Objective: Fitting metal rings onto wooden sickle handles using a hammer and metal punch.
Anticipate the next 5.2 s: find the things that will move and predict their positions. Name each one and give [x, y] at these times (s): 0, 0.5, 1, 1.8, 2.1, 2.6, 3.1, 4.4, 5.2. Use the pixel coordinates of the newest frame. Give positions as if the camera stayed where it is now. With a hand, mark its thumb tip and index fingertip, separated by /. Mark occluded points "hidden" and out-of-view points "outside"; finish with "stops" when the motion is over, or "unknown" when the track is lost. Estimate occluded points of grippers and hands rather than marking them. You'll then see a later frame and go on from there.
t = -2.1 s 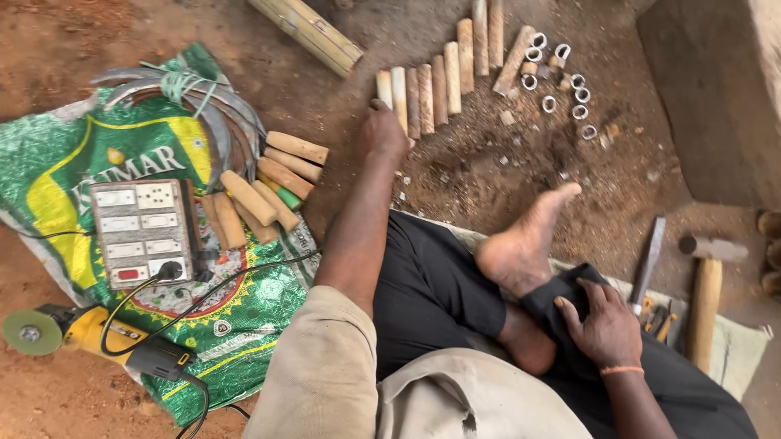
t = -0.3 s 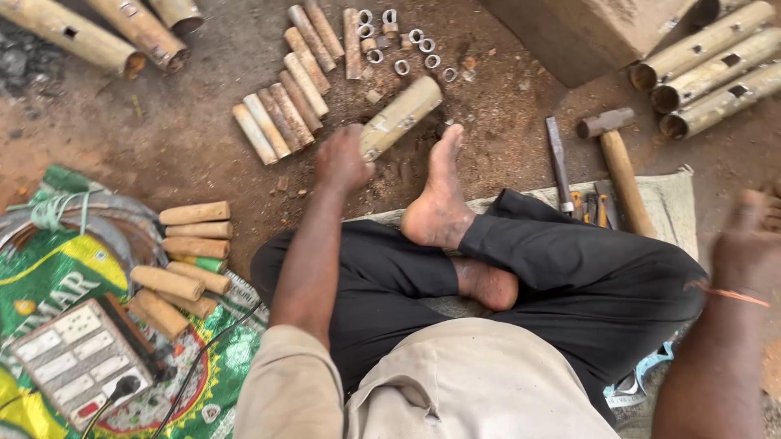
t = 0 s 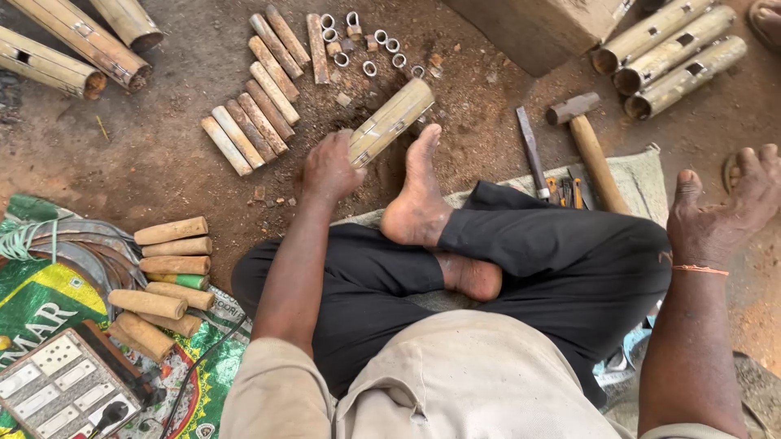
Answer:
bamboo tube with square cut-outs: [388, 123] [423, 119] [423, 134] [423, 134] [412, 145] stops
steel chisel punch: [532, 151] [532, 151] [532, 151] [532, 151] [532, 151] [502, 150] [507, 121] [364, 155] [375, 152]
left hand: [357, 174]/[349, 136] [385, 165]/[369, 126] [439, 276]/[420, 252] [454, 221]/[450, 196] [370, 173]/[359, 141] [372, 181]/[363, 150] [361, 177]/[360, 148] [364, 178]/[366, 154] [367, 178]/[369, 159]
right hand: [692, 190]/[742, 165] [701, 194]/[707, 185] [588, 215]/[620, 203] [615, 149]/[626, 116] [525, 171]/[532, 154] [524, 172]/[534, 164] [533, 143]/[541, 123] [422, 160]/[426, 143] [415, 148]/[421, 134]

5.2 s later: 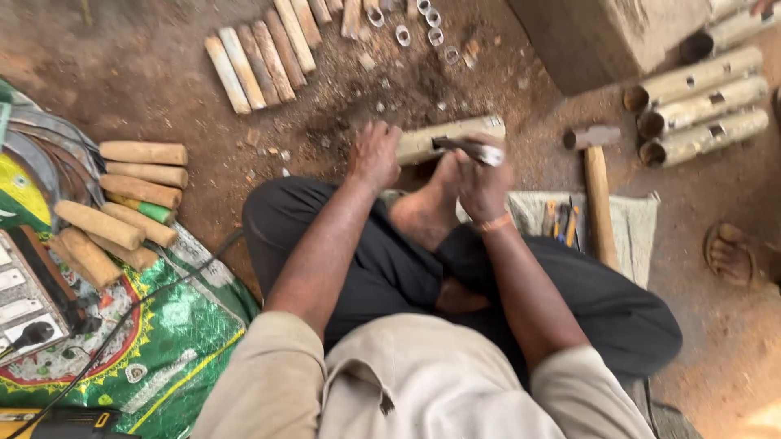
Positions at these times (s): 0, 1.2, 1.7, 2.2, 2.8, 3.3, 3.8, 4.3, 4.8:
bamboo tube with square cut-outs: [447, 139] [465, 73] [484, 111] [457, 120] [455, 109] [464, 107] [480, 137] [485, 156] [480, 150]
steel chisel punch: [469, 149] [486, 196] [496, 224] [570, 228] [588, 226] [577, 226] [578, 222] [586, 250] [494, 311]
left hand: [386, 161]/[394, 141] [456, 141]/[433, 85] [443, 160]/[440, 111] [430, 141]/[426, 147] [417, 145]/[418, 127] [412, 143]/[405, 104] [409, 158]/[419, 127] [418, 178]/[429, 149] [424, 186]/[423, 150]
right hand: [458, 145]/[468, 133] [504, 135]/[502, 124] [540, 171]/[557, 153] [554, 190]/[570, 182] [543, 189]/[554, 183] [541, 196]/[553, 189] [545, 187]/[558, 178] [546, 192]/[557, 181] [499, 194]/[520, 173]

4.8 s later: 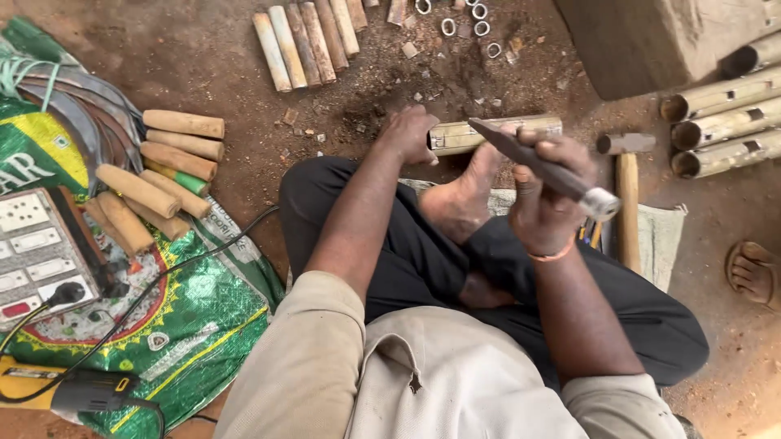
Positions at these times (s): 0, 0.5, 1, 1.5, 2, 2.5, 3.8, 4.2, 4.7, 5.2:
bamboo tube with square cut-outs: [494, 134] [494, 141] [492, 143] [492, 137] [495, 139] [478, 135] [481, 158] stops
steel chisel punch: [543, 167] [499, 193] [462, 163] [473, 145] [504, 151] [518, 158] [417, 135] [416, 137] [404, 137] [401, 146]
short wooden-handled hammer: [627, 193] [627, 193] [627, 193] [627, 193] [627, 193] [627, 193] [627, 193] [627, 193] [627, 193] [590, 208]
left hand: [435, 167]/[437, 131] [436, 171]/[434, 139] [434, 168]/[434, 138] [434, 165]/[430, 135] [435, 165]/[429, 132] [422, 157]/[420, 126] [441, 139]/[432, 143] [437, 140]/[433, 140] [428, 140]/[424, 145] [420, 140]/[418, 144]
right hand: [515, 163]/[539, 141] [467, 180]/[480, 165] [457, 160]/[462, 151] [464, 146]/[467, 136] [486, 150]/[489, 135] [487, 158]/[496, 140] [579, 201]/[603, 197] [599, 335]/[619, 341] [575, 185]/[605, 156] [577, 198]/[607, 188]

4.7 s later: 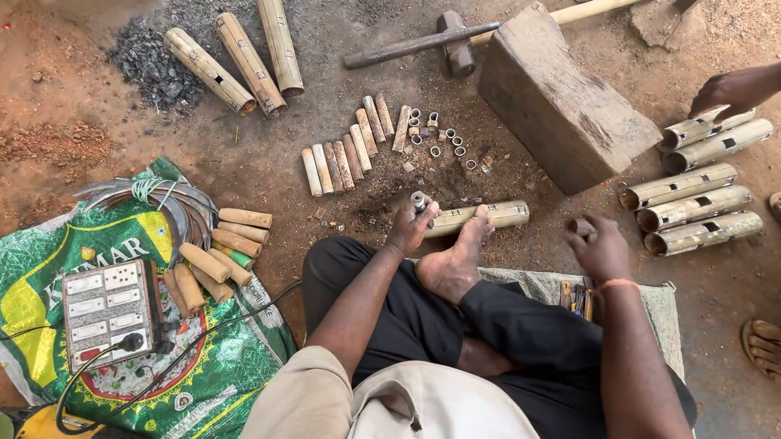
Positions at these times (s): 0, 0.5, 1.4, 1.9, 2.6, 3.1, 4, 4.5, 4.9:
steel chisel punch: [419, 204] [417, 211] [402, 198] [403, 202] [408, 197] [407, 207] [432, 209] [433, 200] [449, 201]
short wooden-handled hammer: [588, 250] [599, 267] [627, 274] [627, 274] [627, 274] [636, 256] [648, 231] [638, 214] [633, 172]
left hand: [436, 204]/[434, 210] [430, 205]/[430, 209] [407, 189]/[408, 194] [410, 189]/[409, 196] [415, 193]/[417, 197] [411, 197]/[413, 201] [455, 205]/[446, 217] [451, 187]/[450, 198] [468, 198]/[461, 198]
right hand: [565, 236]/[585, 213] [584, 259]/[613, 251] outside outside [561, 286]/[611, 196] [565, 241]/[582, 213] [633, 257]/[660, 244] [586, 210]/[612, 200] [580, 161]/[599, 141]

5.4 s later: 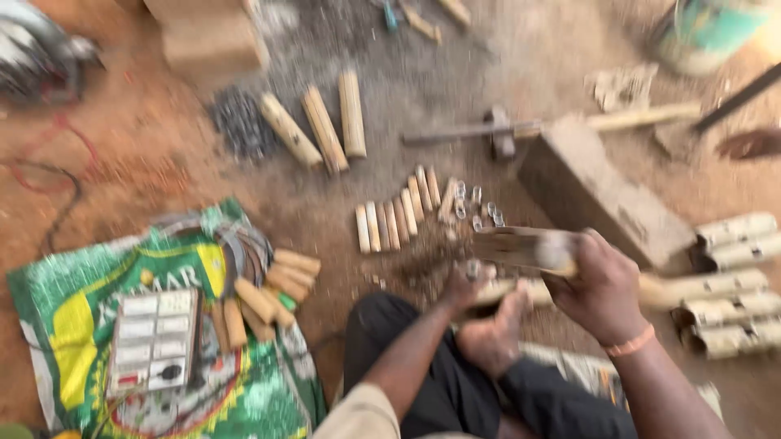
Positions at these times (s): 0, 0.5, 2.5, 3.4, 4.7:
bamboo tube with square cut-outs: [512, 294] [512, 294] [512, 294] [512, 294] [536, 288]
steel chisel punch: [472, 272] [475, 270] [470, 256] [477, 261] [486, 274]
short wooden-handled hammer: [586, 271] [594, 289] [564, 356] [611, 325] [599, 374]
left hand: [493, 276]/[489, 273] [496, 272]/[486, 278] [483, 239]/[480, 249] [491, 254]/[483, 263] [502, 285]/[498, 255]
right hand: [544, 265]/[553, 240] [555, 285]/[568, 267] unknown

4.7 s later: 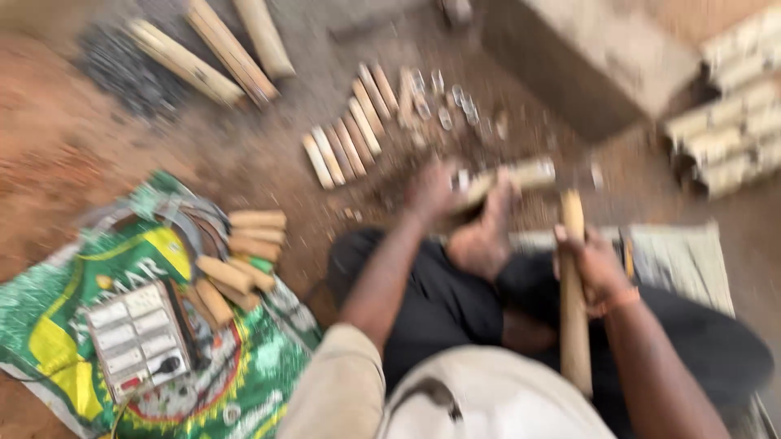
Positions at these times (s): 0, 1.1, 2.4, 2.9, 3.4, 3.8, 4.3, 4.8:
bamboo tube with square cut-outs: [503, 183] [480, 189] [483, 179] [484, 173] [468, 179] [464, 176] [465, 184] [467, 186]
steel chisel punch: [447, 183] [399, 198] [413, 189] [420, 180] [404, 187] [399, 186] [399, 196] [402, 197]
short wooden-handled hammer: [574, 262] [571, 244] [553, 250] [553, 250] [553, 250] [553, 250] [553, 243] [556, 242]
left hand: [467, 191]/[456, 159] [430, 206]/[428, 184] [439, 191]/[434, 187] [435, 182]/[431, 175] [422, 185]/[421, 175] [416, 188]/[413, 168] [417, 195]/[414, 177] [421, 204]/[418, 173]
right hand: [557, 229]/[561, 238] [563, 214]/[555, 217] [473, 298]/[473, 258] [496, 297]/[488, 263] [543, 254]/[542, 221] [557, 216]/[571, 192] [546, 229]/[551, 215] [549, 229]/[555, 216]

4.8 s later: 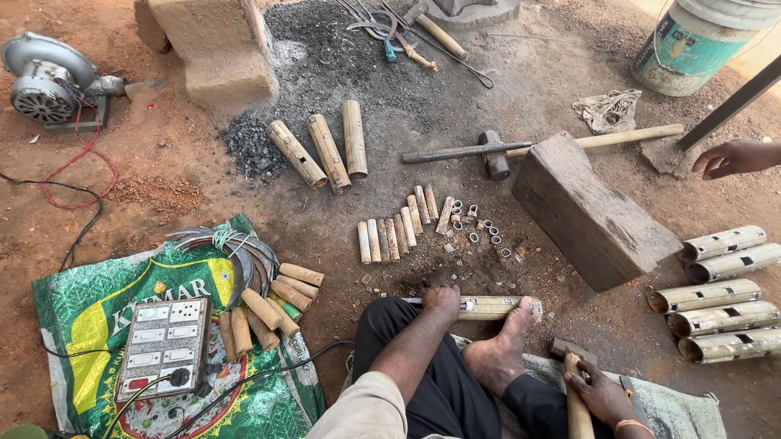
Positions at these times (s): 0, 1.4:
left hand: [450, 313]/[453, 285] [452, 296]/[456, 276]
right hand: [569, 379]/[575, 369] [560, 291]/[557, 225]

